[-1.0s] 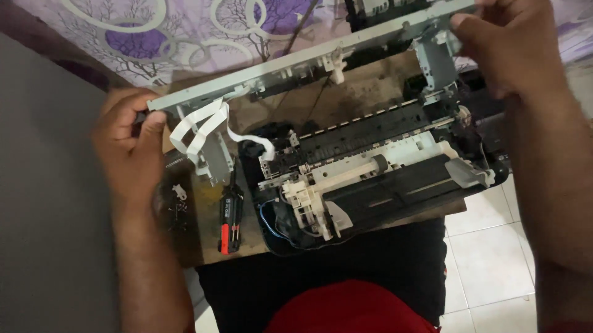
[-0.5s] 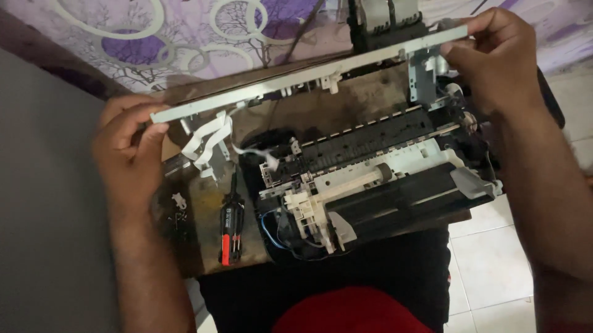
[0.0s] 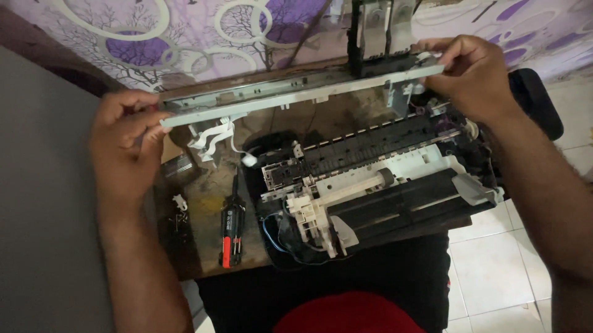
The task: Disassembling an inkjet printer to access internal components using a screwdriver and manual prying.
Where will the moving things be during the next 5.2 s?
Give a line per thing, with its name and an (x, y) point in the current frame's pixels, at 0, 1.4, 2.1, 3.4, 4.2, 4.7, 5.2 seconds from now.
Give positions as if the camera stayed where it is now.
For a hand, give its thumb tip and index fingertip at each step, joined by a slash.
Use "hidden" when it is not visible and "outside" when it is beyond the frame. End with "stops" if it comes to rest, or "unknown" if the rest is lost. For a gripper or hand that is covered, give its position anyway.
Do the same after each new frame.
long metal carriage rail with cartridge holder: (304, 93) (293, 97) (308, 122) (299, 114) (300, 96) (314, 95) (313, 92)
left hand: (158, 121)/(172, 114) (191, 150)/(186, 140) (276, 156)/(273, 157) (182, 141)/(185, 138) (289, 65)/(295, 42) (311, 85)/(315, 71) (303, 86)/(301, 83)
right hand: (426, 79)/(440, 70) (408, 85)/(419, 82) (412, 96)/(427, 86) (410, 90)/(420, 86) (407, 88)/(418, 84) (407, 90)/(420, 87) (405, 86)/(420, 87)

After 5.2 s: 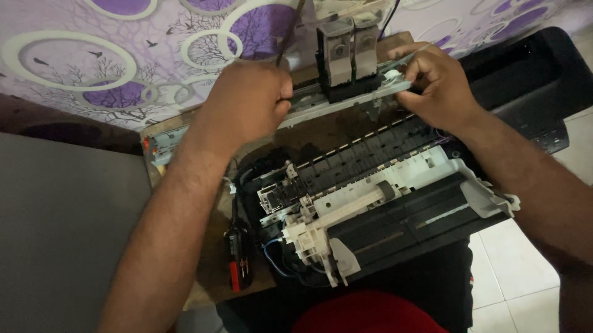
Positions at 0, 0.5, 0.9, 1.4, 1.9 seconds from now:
long metal carriage rail with cartridge holder: (298, 107) (291, 110) (286, 111) stops
left hand: (284, 106)/(281, 104) (266, 118)/(258, 124) (249, 118)/(243, 126) (236, 122)/(237, 122) (226, 119)/(232, 114)

